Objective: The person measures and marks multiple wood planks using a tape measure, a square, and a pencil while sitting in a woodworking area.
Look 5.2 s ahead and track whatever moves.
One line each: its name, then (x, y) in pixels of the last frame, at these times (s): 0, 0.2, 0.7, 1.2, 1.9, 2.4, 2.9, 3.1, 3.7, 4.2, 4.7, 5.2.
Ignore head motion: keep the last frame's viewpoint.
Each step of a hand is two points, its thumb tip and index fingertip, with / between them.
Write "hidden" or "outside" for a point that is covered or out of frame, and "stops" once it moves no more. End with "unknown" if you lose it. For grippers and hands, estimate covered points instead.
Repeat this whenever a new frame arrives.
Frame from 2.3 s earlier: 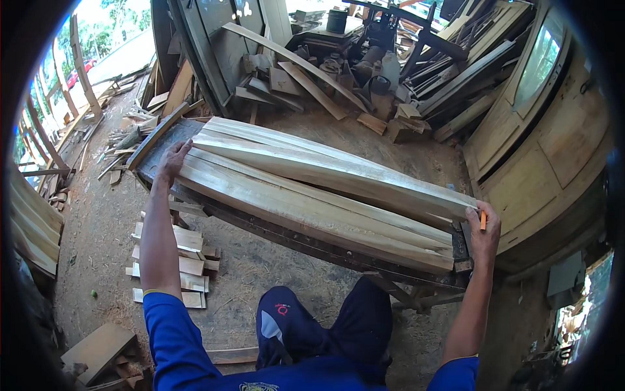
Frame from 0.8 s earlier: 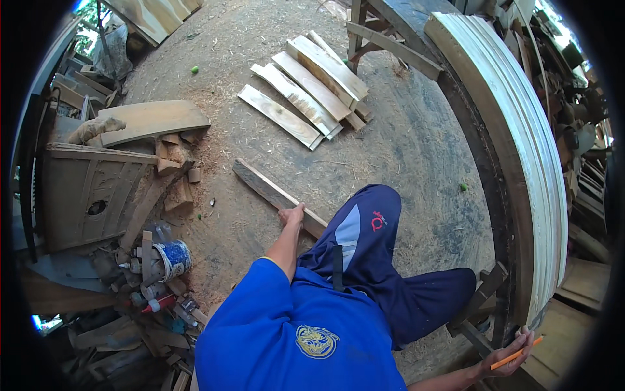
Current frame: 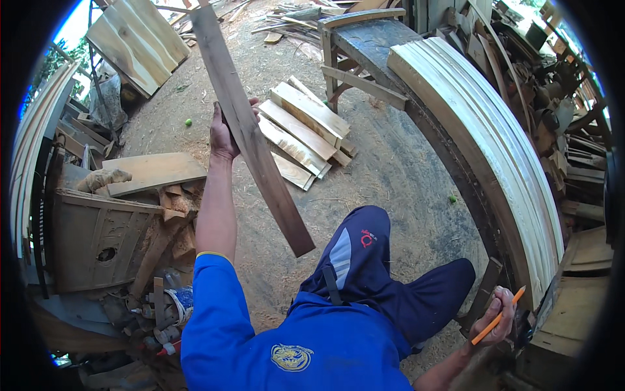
dark brown wooden plank: (244, 132) (283, 108) (381, 255) (390, 279) (379, 264) (382, 269) (384, 276) (386, 284) (397, 299) (407, 301) (474, 267) (487, 205)
orange carpenter's pencil: (498, 317) (507, 320) (486, 361) (447, 313) (395, 278) (404, 291) (439, 305) (493, 327) (483, 369) (455, 387) (503, 368) (503, 326)
left hand: (215, 104)/(249, 98) (275, 101)/(303, 101) (399, 294)/(419, 282) (396, 320)/(421, 307) (364, 270)/(384, 241) (367, 273)/(385, 244) (364, 271)/(383, 242) (362, 270)/(383, 241) (360, 260)/(380, 235) (359, 257)/(378, 225) (387, 176)/(417, 164) (430, 140)/(454, 114)
right hand: (502, 300)/(507, 290) (511, 304)/(519, 291) (480, 382)/(503, 334) (443, 304)/(443, 299) (388, 272)/(389, 267) (397, 282)/(399, 281) (431, 296)/(432, 291) (487, 311)/(490, 307) (485, 362)/(485, 359) (448, 378)/(456, 376) (502, 356)/(509, 355) (521, 313)/(531, 310)

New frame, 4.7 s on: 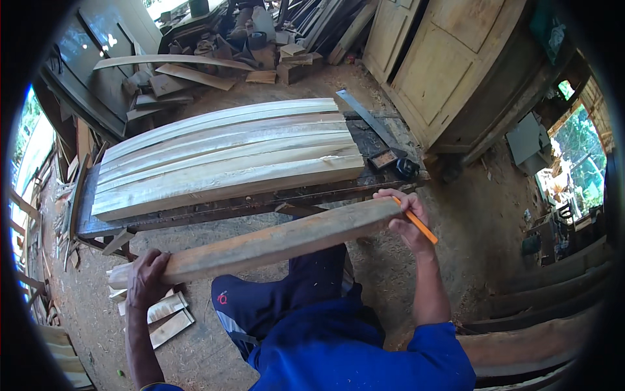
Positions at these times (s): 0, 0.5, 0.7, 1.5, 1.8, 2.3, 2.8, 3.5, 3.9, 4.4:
dark brown wooden plank: (264, 244) (223, 201) (209, 204) (197, 200) (207, 196) (248, 199) stops
orange carpenter's pencil: (416, 221) (371, 205) (368, 206) (384, 198) (386, 203) (418, 129) (389, 134) (394, 131) stops
metal try square: (371, 122) (371, 122) (371, 122) (371, 122) (371, 122) (371, 122) (371, 122) (385, 101) (349, 141) (342, 148)
left hand: (175, 279)/(168, 255) (164, 224)/(145, 197) (161, 226)/(143, 198) (88, 216)/(101, 209) (99, 205)/(103, 205) (124, 164)/(110, 156) (220, 116)/(212, 116) (208, 118)/(201, 125) (203, 119)/(196, 125) (208, 128)/(198, 131)
right hand: (395, 224)/(406, 208) (364, 180)/(372, 162) (361, 181)/(369, 160) (371, 175)/(374, 161) (371, 178)/(374, 163) (416, 136)/(424, 140) (394, 140)/(401, 140) (398, 135)/(399, 134) (366, 179)/(367, 164) (363, 192)/(363, 171)

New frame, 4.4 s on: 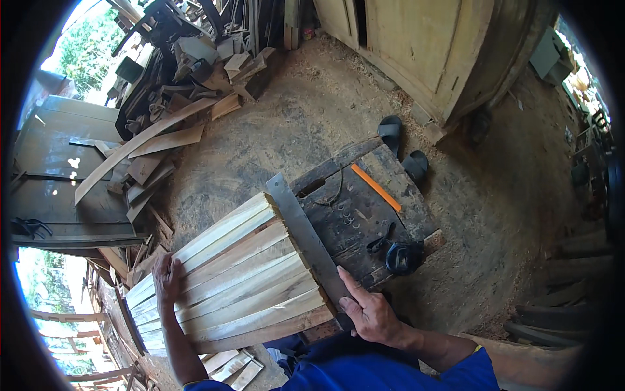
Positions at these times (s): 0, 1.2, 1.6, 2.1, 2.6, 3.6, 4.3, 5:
left hand: (178, 260)/(174, 258) (164, 259)/(162, 252) (130, 319)/(129, 326) (133, 318)/(133, 325) (133, 318)/(134, 325) (130, 324)/(132, 332) (129, 330)/(132, 337) (143, 267)/(141, 259)

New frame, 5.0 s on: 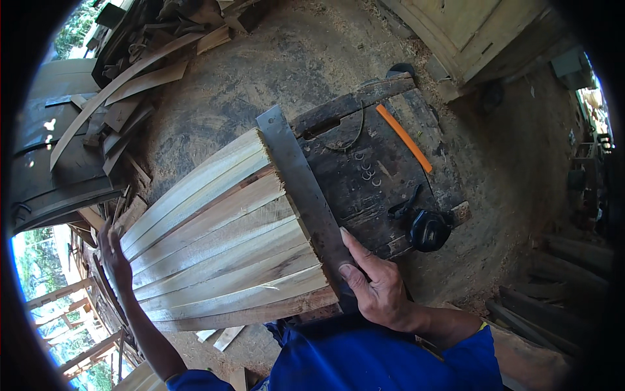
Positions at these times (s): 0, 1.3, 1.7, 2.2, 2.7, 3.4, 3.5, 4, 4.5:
metal try square: (309, 200) (307, 192) (132, 373) (127, 328) (124, 303) (132, 292) (132, 294) (136, 299) (134, 299)
left hand: (113, 233)/(111, 223) (329, 386)/(301, 347) (228, 378)/(197, 380) (166, 352)/(159, 339) (150, 329)/(147, 324) (152, 328)/(153, 320) (151, 328)/(153, 320) (149, 328)/(153, 319) (146, 327)/(150, 320)
right hand: (345, 269)/(346, 228) (368, 309)/(362, 249) outside/(164, 380) (204, 366)/(171, 354) (146, 318)/(124, 295) (108, 275)/(103, 251) (102, 270)/(99, 251) (109, 275)/(111, 266) (102, 279)/(109, 266)

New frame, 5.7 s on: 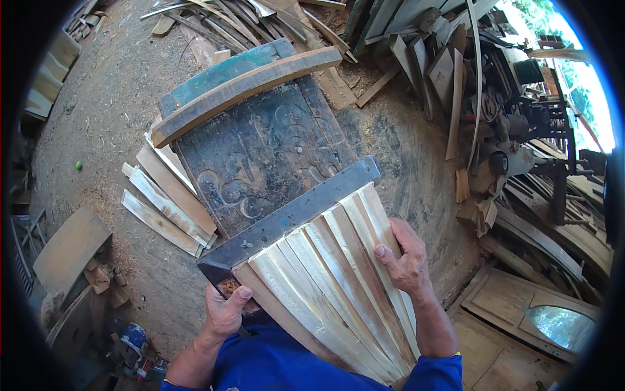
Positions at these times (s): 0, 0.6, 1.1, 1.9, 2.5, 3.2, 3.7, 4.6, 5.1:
metal try square: (291, 215) (292, 222) (444, 378) (401, 385) stops
left hand: (248, 289)/(250, 267) (256, 317)/(251, 309) (397, 350)/(422, 327) (422, 304)/(414, 287) (427, 298)/(415, 282) (429, 295)/(415, 280) (427, 292)/(416, 277) (426, 301)/(414, 290) (423, 305)/(415, 296)
right hand: (374, 249)/(386, 220) (330, 359)/(344, 296) (387, 388)/(400, 376) (370, 388)/(376, 379) (370, 389)/(374, 378) outside/(373, 379) (371, 390)/(379, 379) stops

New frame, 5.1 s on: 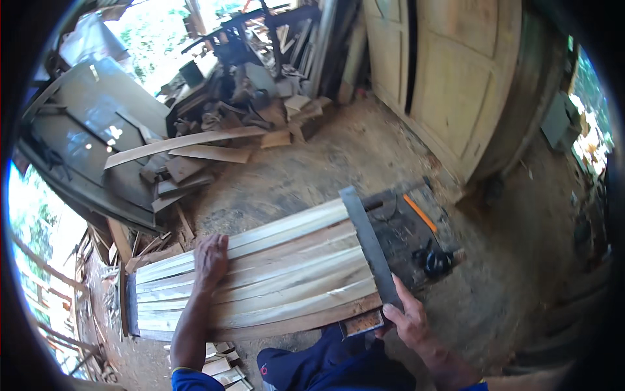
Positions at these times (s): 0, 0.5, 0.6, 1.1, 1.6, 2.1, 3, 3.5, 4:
orange carpenter's pencil: (420, 212) (420, 212) (420, 212) (420, 212) (417, 212) (445, 192) (494, 228) (359, 255) (214, 296)
metal try square: (371, 247) (388, 238) (394, 233) (382, 233) (364, 241) (364, 241) (364, 241) hidden hidden
black tape measure: (436, 263) (436, 263) (436, 263) (436, 263) (436, 263) (436, 263) (475, 239) (328, 264) (198, 305)
left hand: (224, 237)/(221, 244) (231, 236)/(231, 239) (231, 236)/(230, 239) (223, 239)/(221, 244) (227, 242)/(227, 246) (236, 233)/(234, 238) (146, 320)/(150, 320) stops
right hand: (387, 308)/(389, 277) (427, 276)/(420, 251) (429, 274)/(422, 250) (409, 268)/(417, 250) (432, 228)/(437, 215) (449, 211)/(453, 200) (465, 232)/(483, 208) (325, 266)/(344, 224) (206, 324)/(211, 277)

